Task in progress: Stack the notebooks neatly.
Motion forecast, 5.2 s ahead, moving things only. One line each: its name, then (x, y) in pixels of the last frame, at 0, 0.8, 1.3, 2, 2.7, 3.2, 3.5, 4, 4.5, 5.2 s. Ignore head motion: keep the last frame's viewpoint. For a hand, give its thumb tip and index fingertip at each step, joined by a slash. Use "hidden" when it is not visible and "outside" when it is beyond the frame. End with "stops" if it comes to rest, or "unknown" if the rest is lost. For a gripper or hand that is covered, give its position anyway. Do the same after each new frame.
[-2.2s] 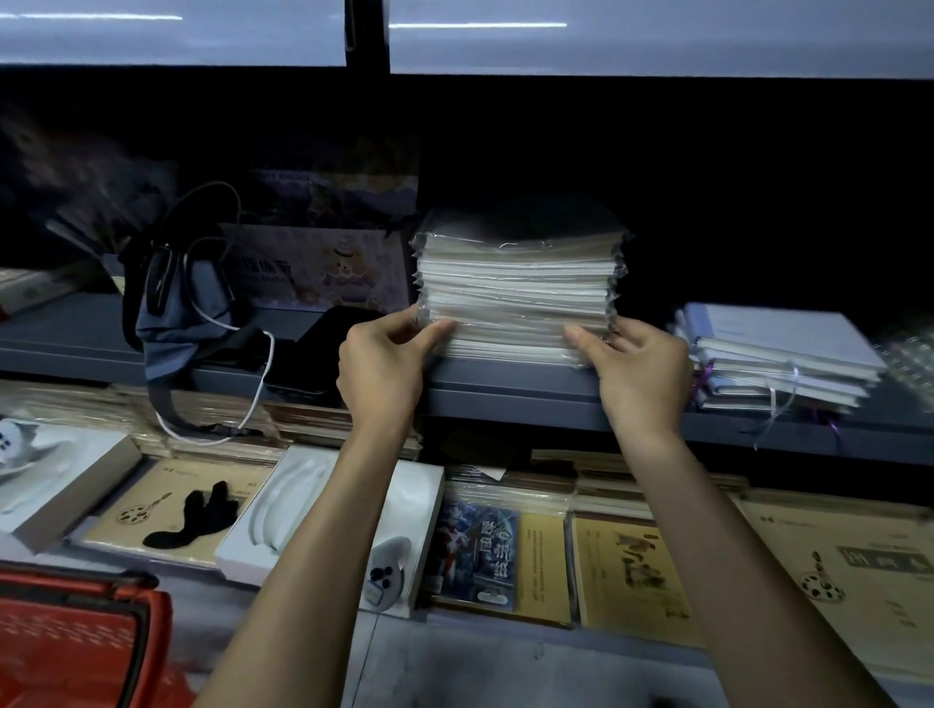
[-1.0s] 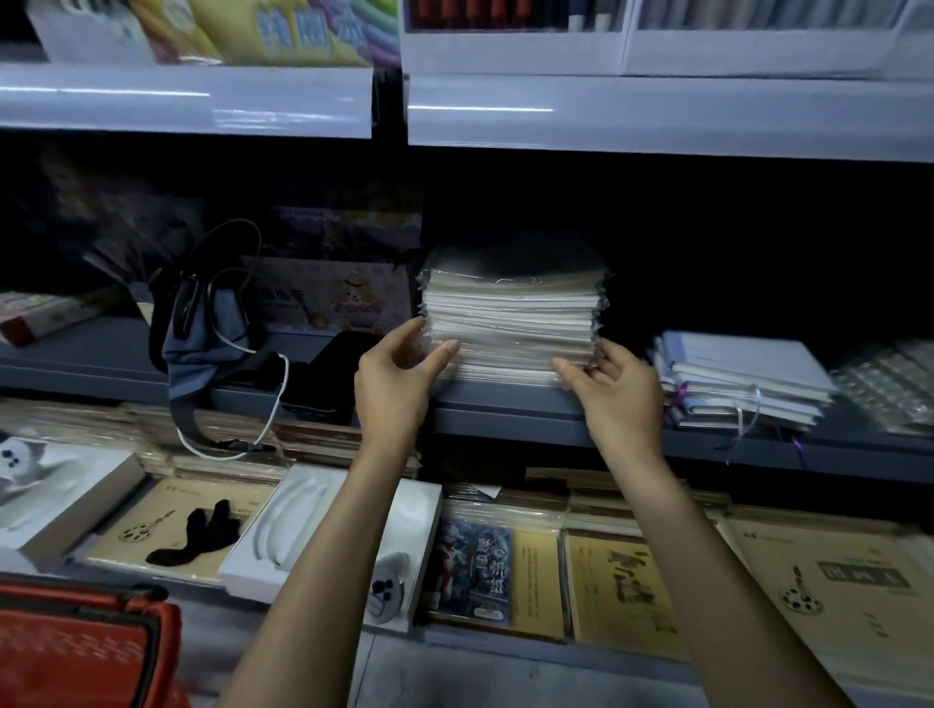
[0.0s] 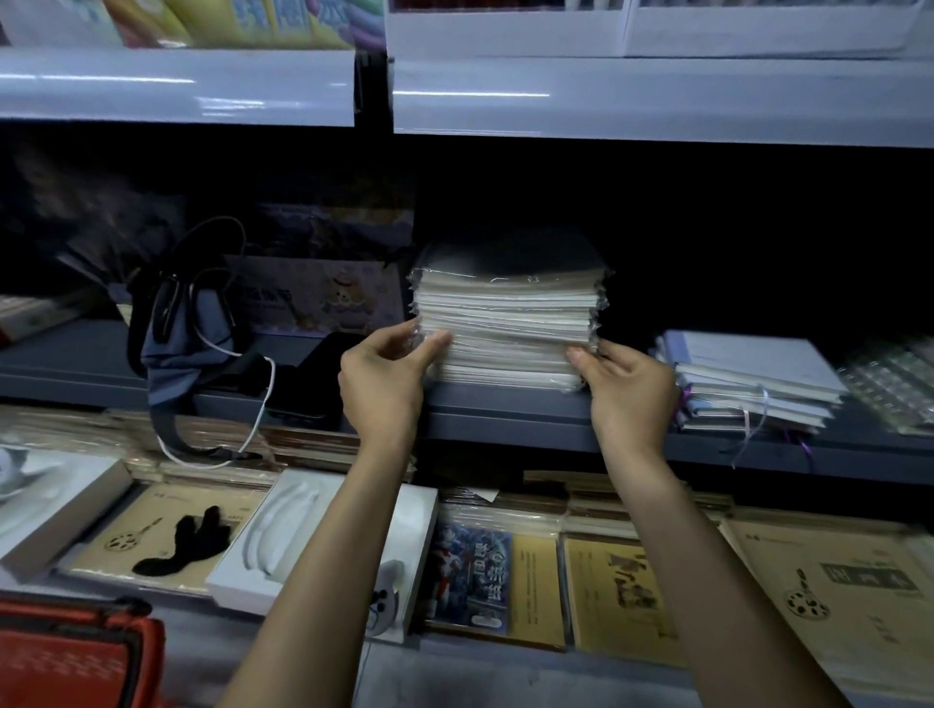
left hand: (447, 328)/(417, 322) (443, 324)/(418, 314) (448, 321)/(424, 311) (465, 326)/(433, 294) (462, 329)/(416, 297) (479, 326)/(420, 288) (478, 326)/(434, 297) (450, 306)/(432, 298) (454, 310)/(400, 281) (509, 343)/(468, 282)
right hand: (571, 353)/(590, 339) (575, 345)/(600, 333) (580, 335)/(595, 333) (575, 336)/(601, 312) (580, 334)/(591, 311) (569, 338)/(589, 318) (571, 336)/(568, 363) (578, 322)/(568, 348) (572, 319)/(610, 302) (537, 347)/(565, 290)

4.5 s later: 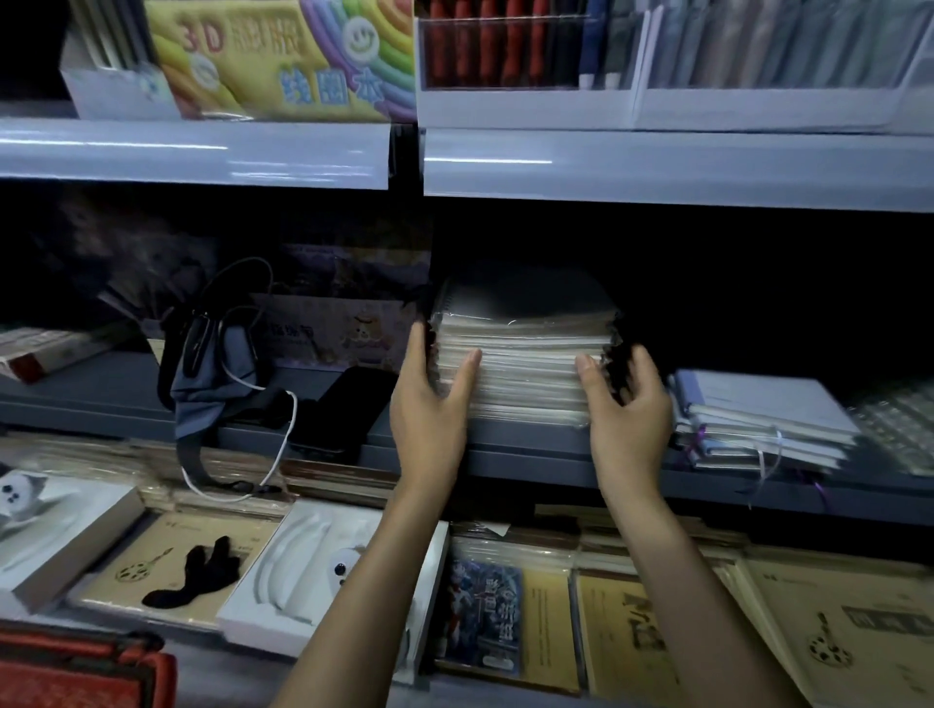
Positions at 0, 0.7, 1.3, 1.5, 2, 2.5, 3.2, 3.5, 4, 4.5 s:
left hand: (471, 349)/(419, 319) (523, 380)/(484, 322) (455, 386)/(449, 347) (462, 401)/(451, 347) (470, 400)/(432, 344) (454, 433)/(443, 402) (451, 431)/(447, 399) (456, 421)/(443, 392) (449, 431)/(437, 374) (479, 401)/(421, 342)
right hand: (585, 358)/(622, 341) (551, 384)/(578, 330) (581, 424)/(593, 364) (581, 430)/(606, 363) (587, 440)/(605, 367) (599, 438)/(590, 398) (595, 443)/(588, 398) (591, 445)/(603, 386) (578, 453)/(601, 385) (583, 419)/(624, 361)

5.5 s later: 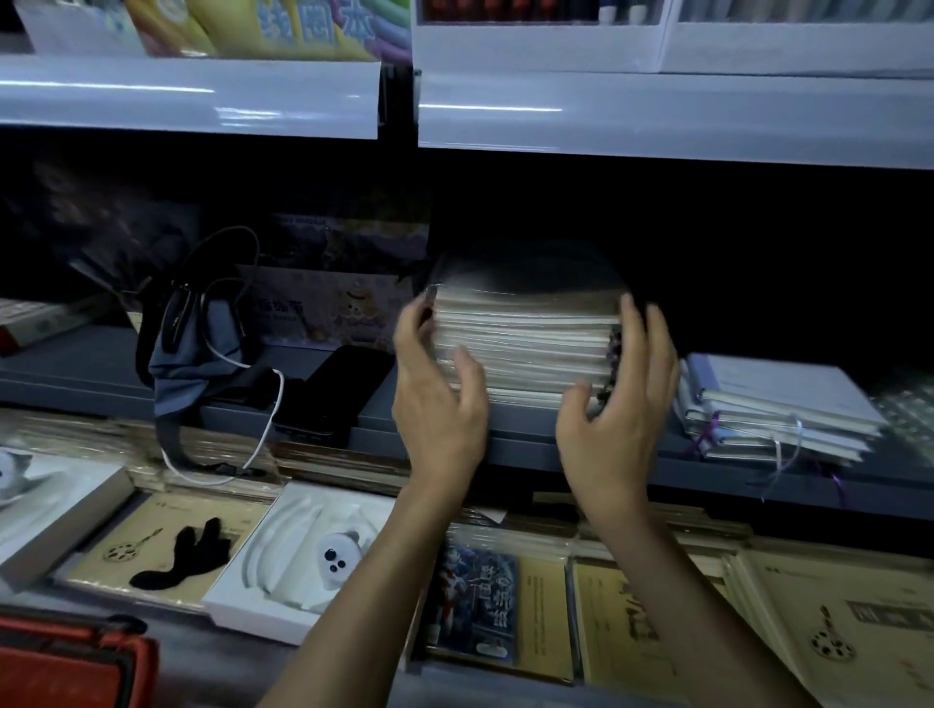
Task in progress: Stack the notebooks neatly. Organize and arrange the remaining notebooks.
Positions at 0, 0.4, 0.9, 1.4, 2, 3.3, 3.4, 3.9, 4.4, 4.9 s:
tall stack of plastic-wrapped notebooks: (525, 334) (528, 337) (526, 339) (523, 337) (519, 334) (506, 335) stops
left hand: (456, 344)/(420, 296) (382, 289)/(441, 303) (407, 295)/(450, 290) (423, 343)/(427, 334) (463, 401)/(436, 352) (735, 518)/(739, 477) (722, 522)/(716, 472) (642, 514)/(634, 449) (665, 485)/(645, 465) (702, 460)/(683, 437)
right hand: (587, 376)/(632, 304) (631, 329)/(607, 327) (628, 334)/(606, 337) (643, 379)/(616, 351) (573, 432)/(611, 360) (793, 515)/(770, 459) (808, 516)/(782, 481) (881, 533)/(896, 477) (871, 553)/(877, 476) (931, 498)/(927, 450)

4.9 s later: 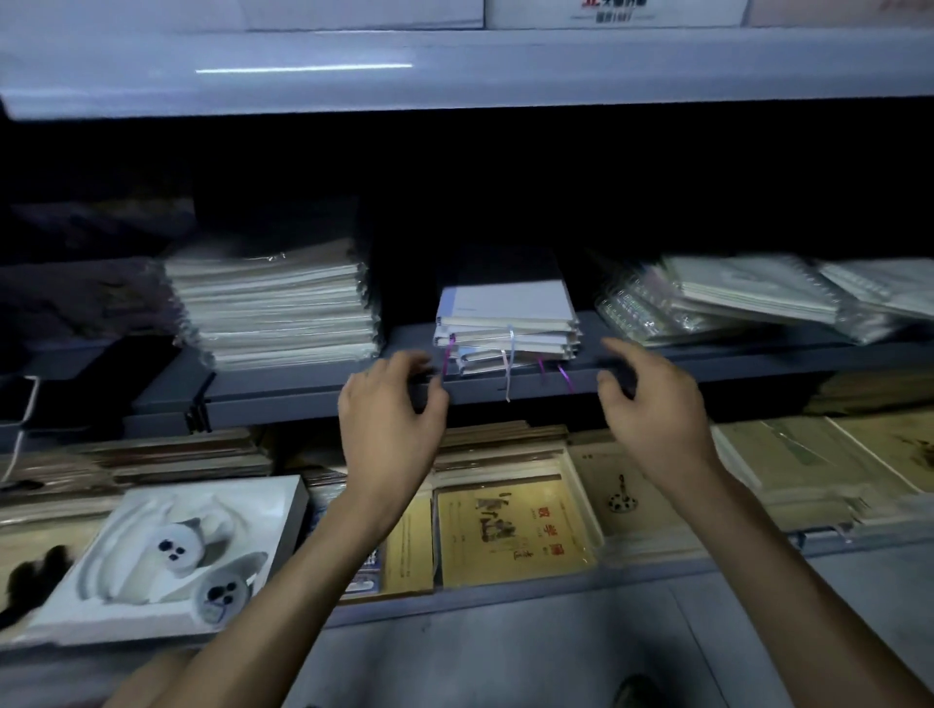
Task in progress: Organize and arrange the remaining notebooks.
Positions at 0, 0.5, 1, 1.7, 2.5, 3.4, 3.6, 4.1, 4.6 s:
left hand: (439, 377)/(432, 362) (445, 330)/(424, 307) (447, 329)/(439, 313) (450, 334)/(444, 316) (439, 324)/(438, 306) (437, 337)/(432, 319) (440, 336)/(435, 319) (465, 349)/(457, 330) (479, 355)/(458, 335)
right hand: (606, 370)/(611, 334) (570, 315)/(581, 303) (573, 310)/(570, 295) (572, 324)/(579, 301) (558, 350)/(565, 310) (568, 326)/(570, 315) (572, 317)/(574, 305) (580, 303)/(580, 292) (584, 313)/(583, 300)

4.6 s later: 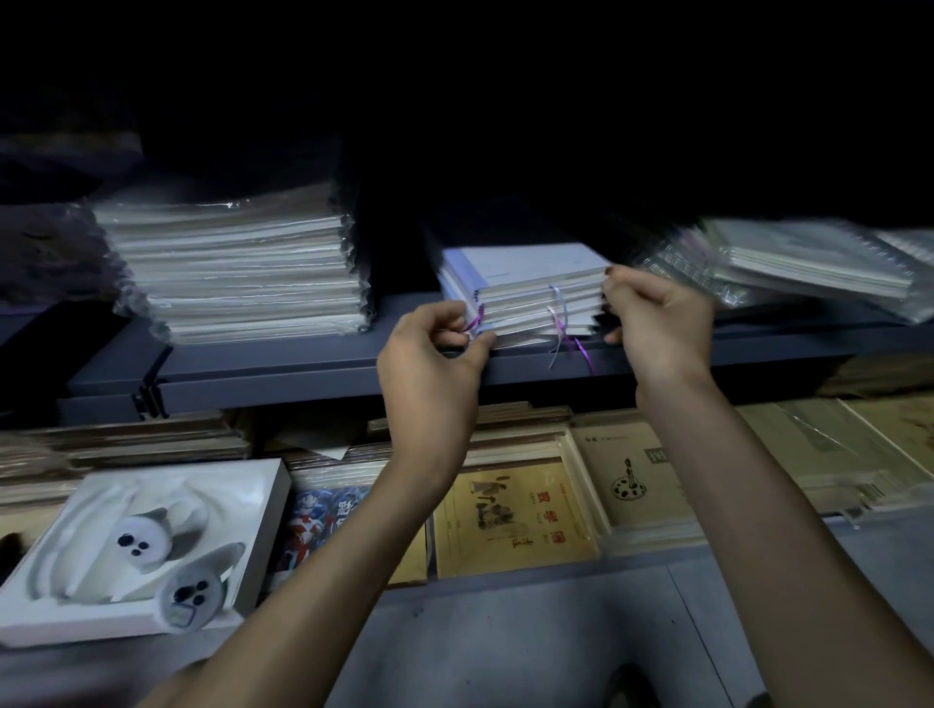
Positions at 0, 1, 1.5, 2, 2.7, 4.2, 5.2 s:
stack of lavender notebooks with ribbons: (528, 293) (527, 285) (519, 293) (520, 293) (536, 290) (521, 295) (485, 292)
left hand: (488, 329)/(463, 306) (452, 295)/(441, 267) (448, 310)/(434, 284) (445, 309)/(444, 301) (482, 325)/(478, 310) (479, 368)/(447, 312) (476, 379)/(418, 308)
right hand: (611, 283)/(609, 267) (606, 305)/(609, 259) (600, 338)/(594, 280) (585, 351)/(593, 288) (609, 326)/(605, 270) (592, 347)/(597, 284) (539, 355)/(546, 284)

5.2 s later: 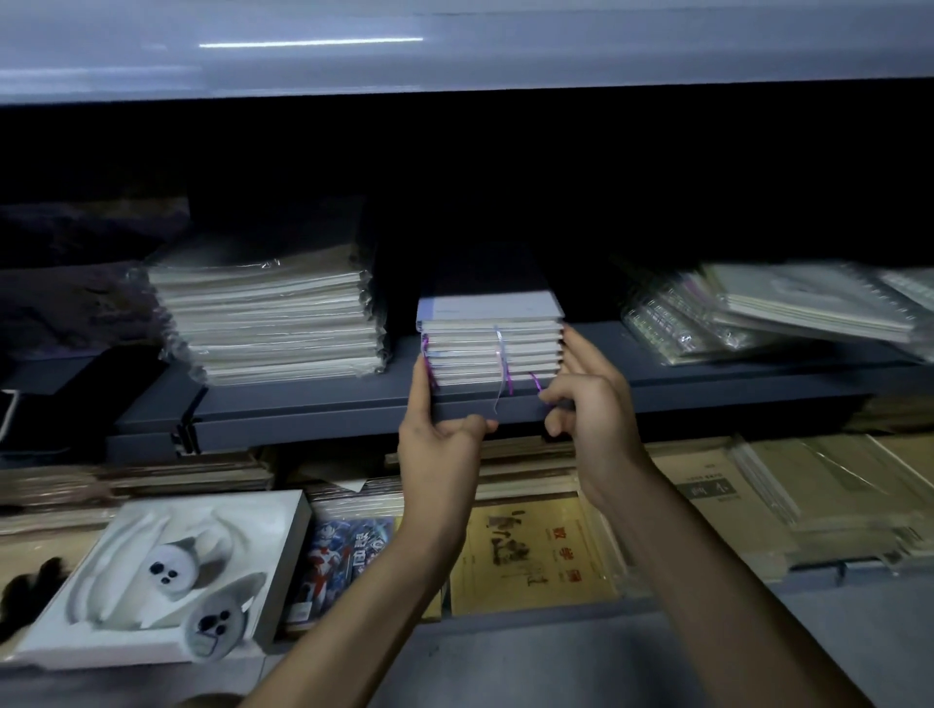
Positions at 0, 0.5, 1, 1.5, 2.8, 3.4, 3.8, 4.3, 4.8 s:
left hand: (484, 420)/(429, 352) (464, 421)/(428, 351) (430, 359)/(396, 321) (426, 334)/(415, 316) (433, 346)/(415, 322) (429, 340)/(414, 325) (436, 355)/(431, 338) (429, 352)/(420, 338) (430, 351)/(419, 337)
right hand: (544, 397)/(551, 328) (543, 403)/(548, 331) (553, 344)/(570, 297) (549, 329)/(557, 299) (546, 344)/(557, 314) (543, 336)/(559, 315) (542, 345)/(547, 324) (539, 347)/(546, 327) (546, 353)/(542, 325)

